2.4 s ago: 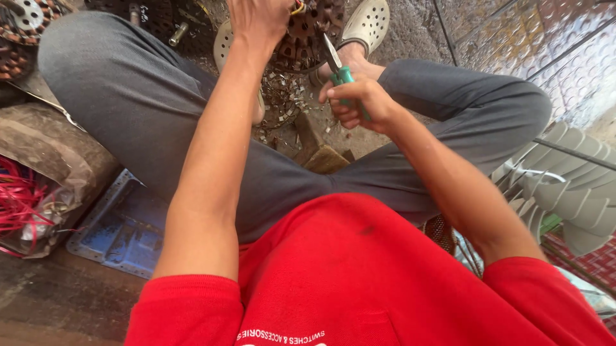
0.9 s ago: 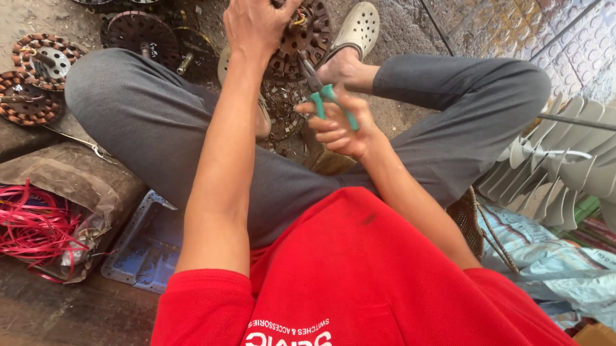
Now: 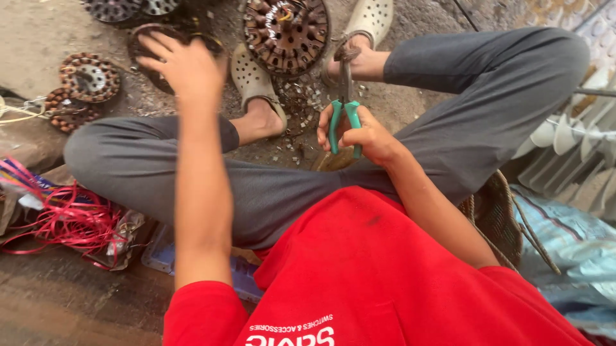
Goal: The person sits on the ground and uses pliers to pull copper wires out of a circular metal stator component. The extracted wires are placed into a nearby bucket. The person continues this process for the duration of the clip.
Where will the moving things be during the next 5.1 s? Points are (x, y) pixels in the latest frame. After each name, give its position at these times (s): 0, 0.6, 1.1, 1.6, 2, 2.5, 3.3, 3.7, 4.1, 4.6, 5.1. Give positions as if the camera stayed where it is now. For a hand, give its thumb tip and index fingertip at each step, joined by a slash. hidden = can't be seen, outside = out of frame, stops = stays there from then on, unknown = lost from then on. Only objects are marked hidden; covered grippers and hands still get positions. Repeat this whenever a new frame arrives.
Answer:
green-handled pliers: (346, 103) (334, 116) (343, 102) (341, 100) (332, 79) (334, 54) (330, 70) (326, 61) (333, 61) (317, 73) (310, 74)
round metal stator with yellow leads: (286, 31) (286, 31) (286, 31) (286, 31) (270, 30) (259, 38) (270, 50) (274, 48) (267, 50) (257, 51) (255, 49)
tuft of copper wire: (345, 53) (333, 59) (342, 24) hidden hidden hidden hidden hidden hidden hidden hidden
left hand: (238, 51)/(214, 42) (327, 91)/(316, 58) (320, 26)/(319, 19) unknown
right hand: (343, 143)/(324, 125) (342, 154)/(310, 140) (354, 151)/(307, 111) (348, 145)/(309, 106) (337, 109)/(327, 71) (344, 72)/(348, 59) (337, 74)/(328, 60) (330, 68)/(328, 54) (332, 85)/(326, 62) (325, 88)/(310, 99) (319, 98)/(318, 74)

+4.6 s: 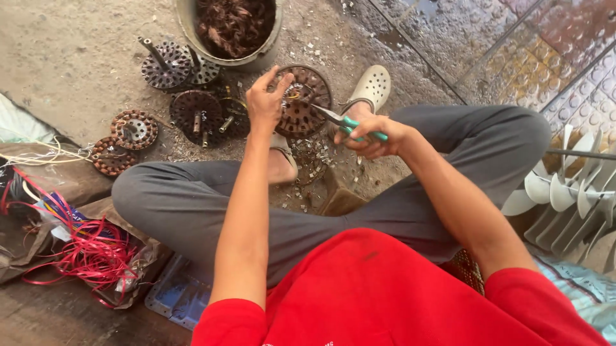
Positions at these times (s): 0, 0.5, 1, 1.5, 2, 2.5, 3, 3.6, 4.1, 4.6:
green-handled pliers: (345, 122) (339, 121) (340, 128) (339, 129) (331, 144) (333, 139) (343, 128) (332, 136) (334, 141) (366, 156)
left hand: (293, 77)/(276, 68) (299, 81)/(274, 66) (303, 87)/(280, 72) (299, 85)/(276, 70) (300, 86)/(278, 70) (304, 87)/(281, 70) (302, 89)/(278, 73) (303, 85)/(278, 71) stops
right hand: (351, 134)/(337, 143) (346, 141)/(345, 123) (352, 148)/(349, 134) (348, 150)/(331, 124) (334, 152)/(330, 138) (335, 149)/(303, 149) (354, 136)/(353, 127) (351, 150)/(319, 135) (339, 166)/(331, 160) (363, 173)/(364, 162)

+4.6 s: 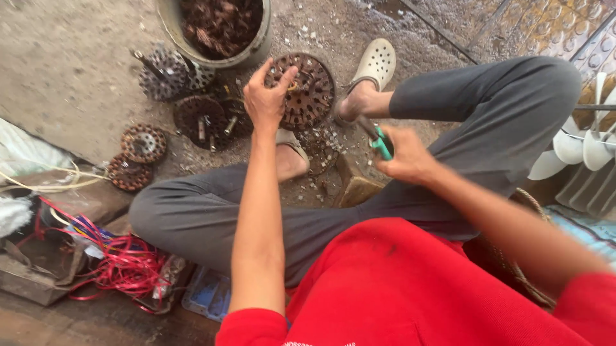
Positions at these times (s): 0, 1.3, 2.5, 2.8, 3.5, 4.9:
green-handled pliers: (376, 137) (354, 163) (347, 122) (336, 112) (334, 109) (334, 118)
round metal stator with yellow leads: (298, 91) (312, 91) (297, 94) (295, 92) (295, 94) (300, 95)
left hand: (295, 71)/(270, 62) (333, 122)/(332, 111) (274, 75)/(267, 61) (268, 74)/(265, 64) (271, 71)/(269, 63) (277, 68)/(279, 70)
right hand: (375, 155)/(375, 145) (368, 191)/(331, 173) (361, 139)/(353, 130) (345, 124)/(350, 122) (332, 119)/(331, 108) (332, 133)/(326, 111)

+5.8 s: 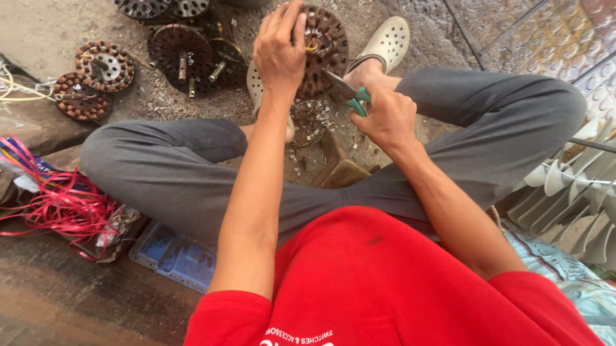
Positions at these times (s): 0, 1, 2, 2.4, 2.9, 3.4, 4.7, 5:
green-handled pliers: (355, 96) (353, 98) (361, 114) (356, 142) (349, 150) (347, 142) (314, 147) (326, 129)
tuft of copper wire: hidden hidden hidden (342, 100) (329, 110) (324, 95) hidden hidden
left hand: (299, 16)/(296, 0) (304, 13)/outside (303, 14)/(299, 0) (305, 15)/outside (333, 122)/(328, 98) (316, 82)/(318, 79) outside (245, 27)/(247, 14)
right hand: (352, 111)/(364, 96) (352, 114)/(358, 87) (360, 129)/(357, 112) (350, 149)/(343, 138) (346, 158)/(333, 148) (358, 158)/(330, 155) (319, 161)/(312, 165) (326, 142)/(326, 146)

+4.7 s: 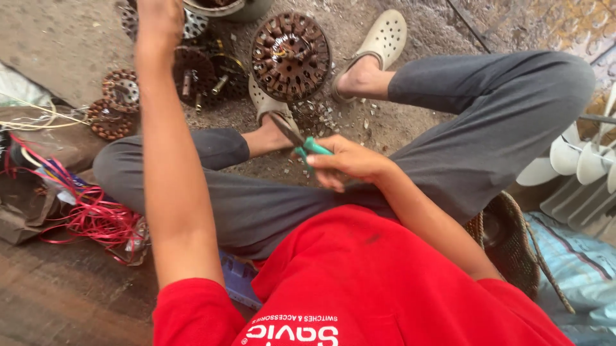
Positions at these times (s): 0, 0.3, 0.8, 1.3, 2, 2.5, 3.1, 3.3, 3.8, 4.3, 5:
green-handled pliers: (304, 146) (318, 128) (336, 105) (334, 98) (341, 90) (347, 71) (355, 92) (346, 112) (330, 145) (340, 134) (357, 68)
tuft of copper wire: hidden hidden hidden hidden hidden hidden hidden (330, 68) (294, 119) hidden hidden
left hand: outside (233, 39)/(234, 26) (231, 50)/(236, 44) (230, 49)/(237, 46) (236, 52)/(240, 45) (242, 55)/(244, 47) (252, 59)/(245, 46) (268, 71)/(268, 57) (289, 109)/(302, 102) unknown
right hand: (309, 159)/(305, 164) (318, 140)/(321, 144) (338, 119)/(341, 117) (337, 107)/(347, 110) (336, 115)/(343, 110) (348, 79)/(355, 74) (361, 93)/(351, 113) (353, 111)/(342, 127) (338, 159)/(330, 159) (343, 144)/(336, 144) (367, 80)/(371, 73)

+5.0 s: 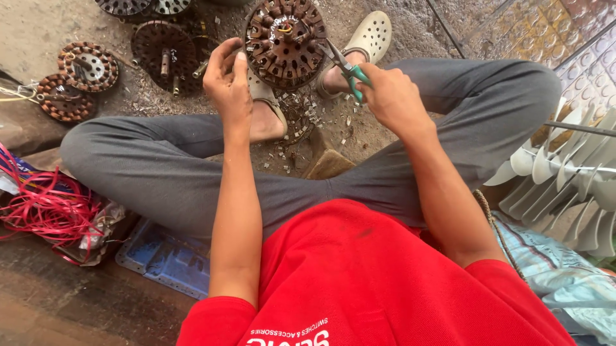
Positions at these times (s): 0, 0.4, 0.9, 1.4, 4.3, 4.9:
green-handled pliers: (349, 71) (343, 68) (342, 54) (341, 51) (317, 98) (319, 87)
round metal stator with yellow leads: (286, 41) (286, 41) (287, 51) (290, 52) (283, 51) (276, 55)
left hand: (240, 56)/(237, 40) (239, 58)/(235, 42) (256, 13)/(251, 18) (261, 19)/(253, 24) (266, 27)/(267, 23) (283, 14)/outside
right hand: (359, 83)/(361, 77) (352, 82)/(362, 74) (343, 62)/(354, 53) (345, 57)/(347, 48) (317, 116)/(311, 115) (330, 101)/(338, 84)

